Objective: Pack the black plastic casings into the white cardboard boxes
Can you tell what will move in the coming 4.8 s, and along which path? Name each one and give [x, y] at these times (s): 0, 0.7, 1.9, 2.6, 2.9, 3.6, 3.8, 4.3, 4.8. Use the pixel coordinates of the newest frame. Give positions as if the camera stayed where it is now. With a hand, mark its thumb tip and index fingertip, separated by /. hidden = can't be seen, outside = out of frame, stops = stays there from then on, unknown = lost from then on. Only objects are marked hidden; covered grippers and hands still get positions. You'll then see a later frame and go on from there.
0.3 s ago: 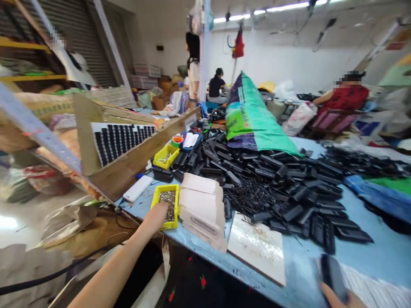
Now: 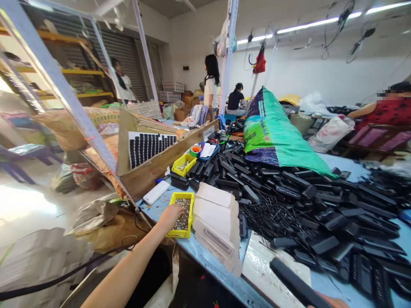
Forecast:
white cardboard box: hidden hidden [225, 243] [238, 274] [239, 293] [243, 293] [234, 294] [244, 263] [244, 260]
black plastic casing: outside [295, 291] [304, 284] [299, 287] [299, 287] [299, 287] [305, 281] [273, 277] [240, 264]
left hand: [182, 212]/[184, 215] [232, 253]/[233, 253] [210, 245]/[215, 235] [236, 305]/[237, 261] [237, 295]/[244, 279] [250, 297]/[243, 239] [234, 265]/[226, 233] [226, 252]/[230, 254] [237, 273]/[236, 247]

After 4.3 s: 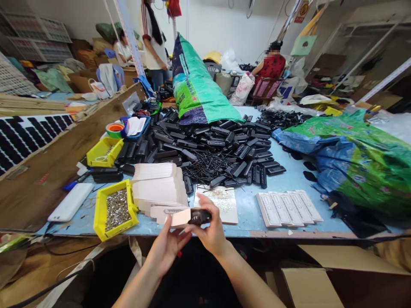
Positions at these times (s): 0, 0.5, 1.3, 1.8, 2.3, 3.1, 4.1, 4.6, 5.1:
white cardboard box: [181, 218] [184, 215] [185, 214] [192, 219] [305, 202] [301, 204] stops
white cardboard box: [170, 211] [170, 211] [170, 211] [170, 211] [170, 211] [170, 211] [170, 211] [174, 221] [175, 213]
black plastic casing: [198, 216] [185, 218] hidden hidden hidden hidden hidden hidden hidden
black plastic casing: hidden hidden hidden hidden hidden [220, 201] [213, 209] [234, 205] [229, 202]
left hand: [172, 216]/[179, 214] [188, 224]/[183, 206] [191, 220]/[183, 195] [186, 214]/[176, 195] [125, 202]/[125, 205] [191, 216]/[189, 216] [196, 222]/[194, 221] [182, 228]/[183, 215] [172, 221]/[176, 218]
right hand: [187, 231]/[200, 208] [206, 192]/[203, 193] [186, 216]/[184, 207] [185, 241]/[197, 199] [289, 195]/[294, 187] [225, 188]/[221, 186] [220, 200]/[219, 203] [224, 199]/[226, 202] [230, 189]/[236, 188]

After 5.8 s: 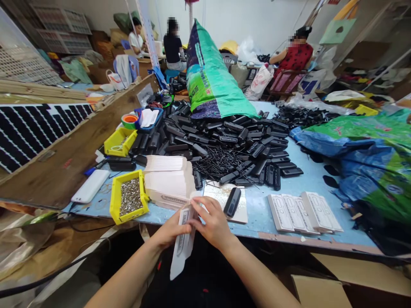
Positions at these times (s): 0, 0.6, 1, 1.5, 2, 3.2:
white cardboard box: [184, 237] [190, 216] [195, 221] [191, 224] [172, 208] [186, 206]
black plastic casing: [232, 202] [232, 202] [232, 202] [232, 202] [227, 207] [189, 205]
left hand: [186, 226]/[195, 206] [195, 242]/[194, 204] [204, 229]/[197, 198] [204, 227]/[195, 190] [164, 203]/[169, 198] [193, 211]/[190, 198]
right hand: [190, 223]/[190, 208] [196, 226]/[202, 226] [203, 215]/[195, 204] [200, 216]/[192, 206] [224, 208]/[230, 195] [195, 199]/[195, 192]

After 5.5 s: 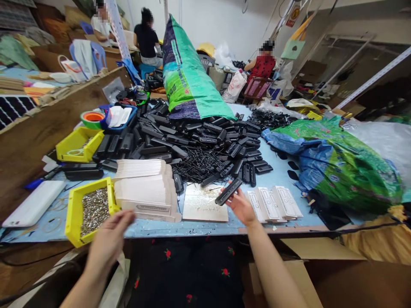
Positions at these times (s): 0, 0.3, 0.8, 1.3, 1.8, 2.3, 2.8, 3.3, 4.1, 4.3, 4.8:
white cardboard box: [153, 210] [153, 210] [153, 210] [153, 210] [159, 210] [156, 209] [159, 231] [162, 236] [171, 240] [166, 251] [166, 219]
black plastic casing: [229, 191] [208, 204] [199, 210] [201, 209] [207, 207] [216, 199] [215, 201] [215, 201] [215, 201] [215, 201] [194, 210]
left hand: [133, 212]/[132, 212] [185, 217]/[182, 213] [182, 223]/[175, 228] [180, 226]/[183, 227] [160, 218]/[159, 205] [150, 211]/[153, 209] [162, 241]/[170, 242] [173, 246]/[180, 220] [185, 238]/[173, 197] [183, 235]/[174, 199] [154, 218]/[160, 213]
right hand: [236, 190]/[228, 184] [211, 194]/[209, 189] [202, 200]/[203, 201] [207, 199]/[206, 200] [203, 205]/[206, 205] [214, 192]/[219, 186] [177, 228]/[176, 211] [167, 236]/[168, 227] [180, 225]/[172, 218] [191, 225]/[181, 213] [192, 221]/[207, 206]

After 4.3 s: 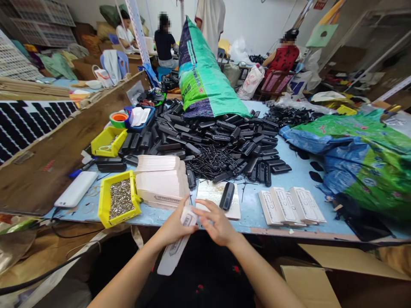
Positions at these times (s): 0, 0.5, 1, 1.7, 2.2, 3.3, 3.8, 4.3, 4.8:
white cardboard box: [179, 239] [179, 211] [191, 212] [182, 209] [187, 206] [271, 199] [278, 204] stops
black plastic casing: [227, 196] [205, 203] [216, 206] [181, 209] hidden hidden hidden hidden hidden
black plastic casing: hidden hidden hidden hidden hidden hidden [249, 169] [221, 200] [217, 200]
left hand: [194, 226]/[187, 193] [168, 209]/[173, 205] [183, 214]/[188, 212] [186, 215]/[177, 197] [190, 214]/[185, 192] [136, 191]/[130, 189] [126, 193]/[124, 196] [196, 206]/[195, 204] [200, 210]/[192, 206]
right hand: [202, 218]/[193, 205] [203, 213]/[218, 200] [212, 220]/[222, 203] [244, 193]/[244, 193] [192, 206]/[193, 205] [257, 206]/[266, 189] [248, 162]/[253, 160] [222, 186]/[223, 184] [225, 193]/[225, 192]

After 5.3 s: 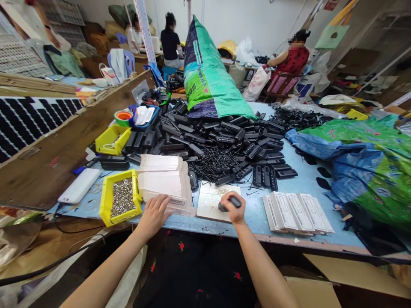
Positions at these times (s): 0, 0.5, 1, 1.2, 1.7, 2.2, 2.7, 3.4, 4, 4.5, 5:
white cardboard box: [172, 202] [173, 204] [186, 224] [186, 219] [194, 222] [179, 227] [189, 212] [193, 208] [192, 208] [187, 211] [278, 205]
black plastic casing: [230, 203] [227, 202] [229, 202] [229, 202] [229, 202] [228, 202] [223, 213] [193, 210] hidden hidden hidden
left hand: [172, 211]/[172, 199] [165, 207]/[170, 196] [192, 225]/[198, 215] [192, 239]/[188, 201] [200, 232]/[191, 197] [175, 208]/[172, 193] [179, 214]/[180, 209] [194, 218]/[189, 202] [195, 216]/[193, 196] [197, 210]/[186, 188] unknown
right hand: [229, 198]/[229, 200] [232, 191]/[235, 188] [192, 219]/[191, 204] [192, 228]/[194, 227] [199, 225]/[192, 212] [225, 211]/[215, 198] [206, 225]/[219, 205] [237, 192]/[236, 189] [194, 208]/[190, 197] [186, 226]/[190, 200] [272, 208]/[281, 195]

